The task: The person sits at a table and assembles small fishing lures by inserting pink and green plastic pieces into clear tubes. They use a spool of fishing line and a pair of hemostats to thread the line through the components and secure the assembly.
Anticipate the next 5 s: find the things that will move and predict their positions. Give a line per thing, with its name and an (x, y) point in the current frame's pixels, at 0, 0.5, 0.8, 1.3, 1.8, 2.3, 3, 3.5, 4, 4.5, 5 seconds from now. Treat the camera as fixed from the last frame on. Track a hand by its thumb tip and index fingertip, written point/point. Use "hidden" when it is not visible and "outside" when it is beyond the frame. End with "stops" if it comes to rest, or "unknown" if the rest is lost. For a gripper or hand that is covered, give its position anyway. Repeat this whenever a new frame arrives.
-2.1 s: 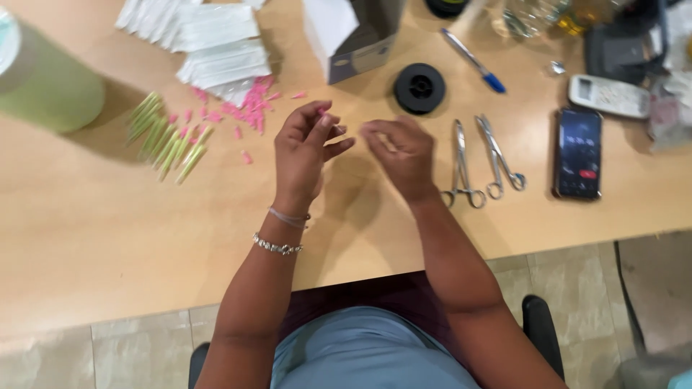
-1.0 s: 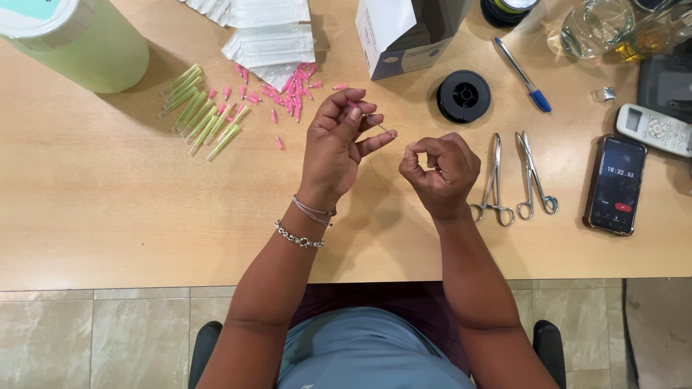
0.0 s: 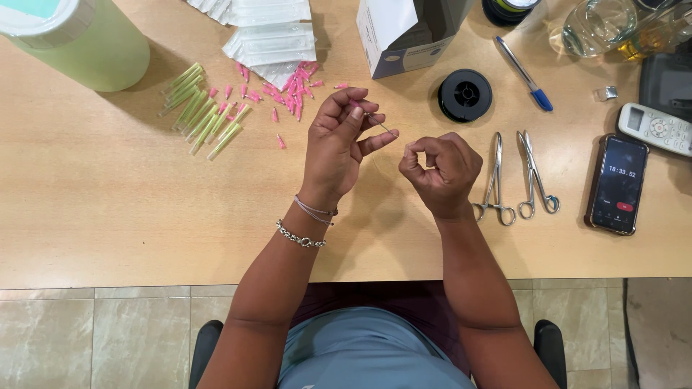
thin steel needle: (382, 125) (384, 127) (383, 126) (373, 118) (386, 130) (381, 129) (409, 172) (405, 166) stops
pink plastic needle hub: (357, 105) (358, 106) (359, 107) (351, 100) (361, 104) (357, 100) (415, 145) (412, 140) stops
piece of yellow fishing line: hidden hidden hidden hidden (401, 144) (392, 154) (405, 191) (397, 194) (394, 191) (398, 190) (399, 195)
left hand: (357, 109)/(362, 92) (361, 110)/(365, 92) (362, 110)/(361, 85) (352, 105)/(346, 79) (362, 109)/(356, 82) (356, 106)/(353, 93) (413, 153)/(416, 140) (409, 146)/(413, 135) stops
right hand: (417, 141)/(413, 145) (401, 138)/(402, 134) (394, 145)/(408, 119) (397, 141)/(398, 137) (395, 142)/(408, 134) (397, 144)/(413, 136) (468, 110)/(463, 114) (511, 100)/(538, 89) (437, 116)/(438, 116) (492, 106)/(516, 90) (416, 130)/(412, 124)

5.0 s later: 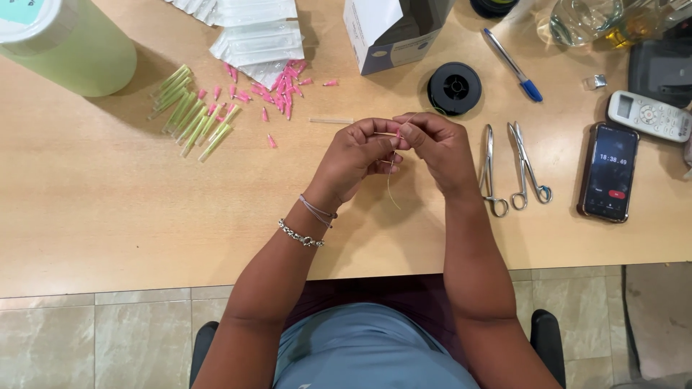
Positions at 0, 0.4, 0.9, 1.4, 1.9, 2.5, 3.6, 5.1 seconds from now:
curved steel hemostat: (489, 168) (489, 168) (489, 168) (489, 168) (489, 168) (478, 182) (420, 187) (410, 180)
thin steel needle: (393, 161) (393, 160) (393, 160) (394, 159) (342, 115) (411, 148) (426, 135) (431, 144)
pink plastic needle hub: (398, 137) (400, 137) (401, 136) (402, 136) (323, 85) (384, 133) (396, 134) (404, 143)
piece of yellow fishing line: (390, 190) (417, 117) (408, 125) (408, 125) (319, 53) hidden hidden hidden
left hand: (397, 139)/(401, 129) (399, 142)/(401, 131) (399, 141)/(402, 130) (400, 142)/(403, 130) (326, 95)/(325, 85) (388, 136)/(382, 130) (400, 138)/(389, 130) (403, 143)/(403, 144)
right hand: (405, 126)/(402, 119) (428, 109)/(425, 114) (410, 122)/(408, 118) (414, 119)/(409, 118) (414, 188)/(415, 170) (471, 220)/(498, 200) (403, 247)/(391, 211) (385, 223)/(392, 215)

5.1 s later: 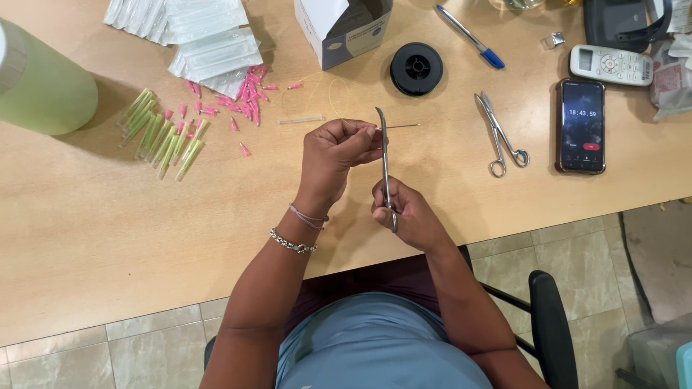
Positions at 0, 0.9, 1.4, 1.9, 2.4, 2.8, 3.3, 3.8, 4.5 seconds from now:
curved steel hemostat: (386, 165) (389, 165) (391, 165) (389, 168) (390, 168) (395, 172) (406, 182) (441, 142) (459, 158)
thin steel needle: (400, 126) (400, 125) (401, 125) (401, 130) (403, 129) (409, 133) (377, 105) (370, 96) (397, 82)
pink plastic needle hub: (373, 130) (376, 130) (379, 130) (376, 130) (380, 133) (383, 138) (363, 115) (353, 109) (358, 111)
piece of yellow fishing line: hidden hidden hidden (340, 107) (343, 106) (332, 98) (318, 87) (290, 101) (317, 61)
left hand: (372, 130)/(373, 131) (374, 132)/(374, 132) (378, 132)/(377, 130) (373, 127)/(382, 132) (381, 132)/(382, 136) (384, 135)/(387, 138) (356, 115)/(366, 114) (342, 107)/(356, 108) (351, 110)/(361, 115)
right hand: (369, 211)/(376, 202) (368, 202)/(383, 207) (369, 202)/(385, 208) (370, 205)/(386, 212) (370, 206)/(385, 213) (372, 209)/(390, 215) (389, 235)/(410, 199) (452, 175)/(464, 149) (374, 100)/(375, 101)

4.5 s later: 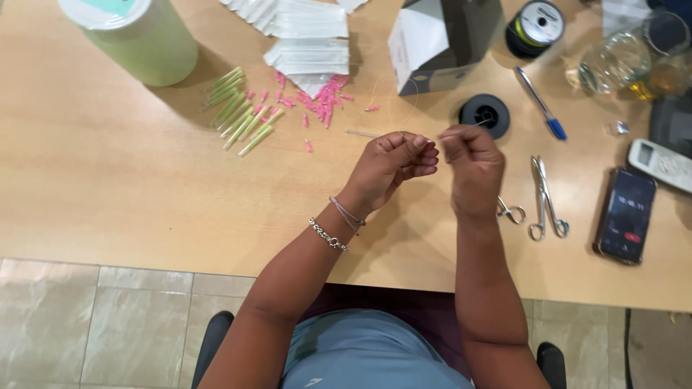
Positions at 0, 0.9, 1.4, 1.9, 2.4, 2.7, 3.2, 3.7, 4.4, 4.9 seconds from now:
thin steel needle: (474, 125) hidden hidden hidden (415, 147) (414, 173) stops
piece of yellow fishing line: (405, 86) hidden hidden hidden hidden (437, 111) (428, 155) (438, 118) stops
left hand: (422, 137)/(428, 145) (63, 104)/(52, 95) (349, 107)/(351, 111) (410, 139)/(407, 138) (414, 153)/(411, 151) (417, 159)/(416, 159) (421, 166)/(420, 164) stops
right hand: (447, 135)/(448, 136) (581, 115)/(581, 120) (476, 113)/(478, 113) (423, 133)/(431, 138) (443, 132)/(446, 120) (437, 139)/(430, 143) (434, 137)/(430, 145) (429, 147)/(431, 153) (430, 145)/(432, 151) (433, 142)/(433, 148)

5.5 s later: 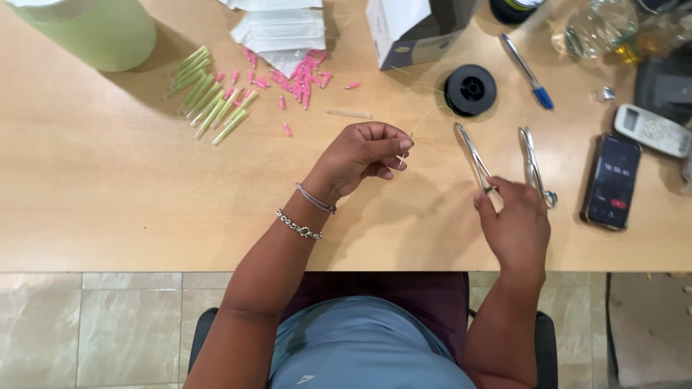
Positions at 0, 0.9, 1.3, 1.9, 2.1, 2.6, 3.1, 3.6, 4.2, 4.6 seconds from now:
curved steel hemostat: (477, 162) (474, 185) (463, 199) (435, 178) (435, 178) (433, 180) (439, 181) (428, 188) (431, 176) (429, 176)
thin steel needle: (403, 156) (412, 161) (421, 147) (432, 163) (432, 163) (430, 161) (432, 159) (424, 145) (428, 154) (425, 153)
piece of yellow fishing line: (422, 97) (435, 111) (449, 101) (446, 102) (448, 103) (445, 98) hidden hidden hidden (461, 156)
left hand: (408, 146)/(407, 144) (416, 149)/(414, 149) (421, 151)/(420, 147) (428, 164)/(429, 159) (428, 162)/(429, 158) (424, 162)/(430, 156) (424, 168)/(427, 159) (419, 153)/(425, 148) (418, 164)/(426, 154) (415, 164)/(424, 153)
right hand: (476, 195)/(488, 181) (476, 224)/(494, 209) (452, 249)/(431, 221) (466, 239)/(402, 212) (464, 234)/(405, 215) (438, 224)/(414, 231) (437, 218)/(424, 235) (448, 238)/(395, 227) (466, 221)/(403, 222) (461, 217)/(410, 227)

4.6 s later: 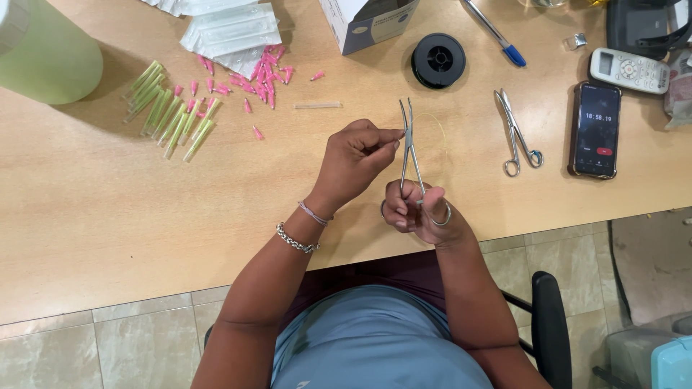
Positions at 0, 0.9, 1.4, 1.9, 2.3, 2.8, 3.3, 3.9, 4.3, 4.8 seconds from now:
curved steel hemostat: (411, 156) (411, 155) (410, 156) (407, 155) (409, 155) (413, 157) (413, 156) (416, 177) stops
thin steel needle: (402, 133) (401, 136) (404, 136) (402, 133) (403, 133) (407, 134) (407, 134) (399, 145) (396, 149) (395, 150)
piece of yellow fishing line: (439, 130) (435, 125) (398, 111) (363, 98) (368, 90) (371, 90) (374, 89) (407, 117) (400, 122) (402, 127)
left hand: (394, 145)/(402, 133) (394, 144)/(402, 133) (399, 146)/(402, 134) (393, 144)/(400, 132) (392, 143)/(400, 130) (396, 146)/(406, 130) (397, 146)/(405, 130) (395, 153)/(400, 144) stops
right hand: (448, 191)/(401, 210) (440, 185)/(412, 211) (449, 193)/(392, 210) (437, 189)/(394, 210) (431, 186)/(405, 211) (442, 192)/(404, 215) (437, 193)/(405, 215) (410, 224)/(420, 224) stops

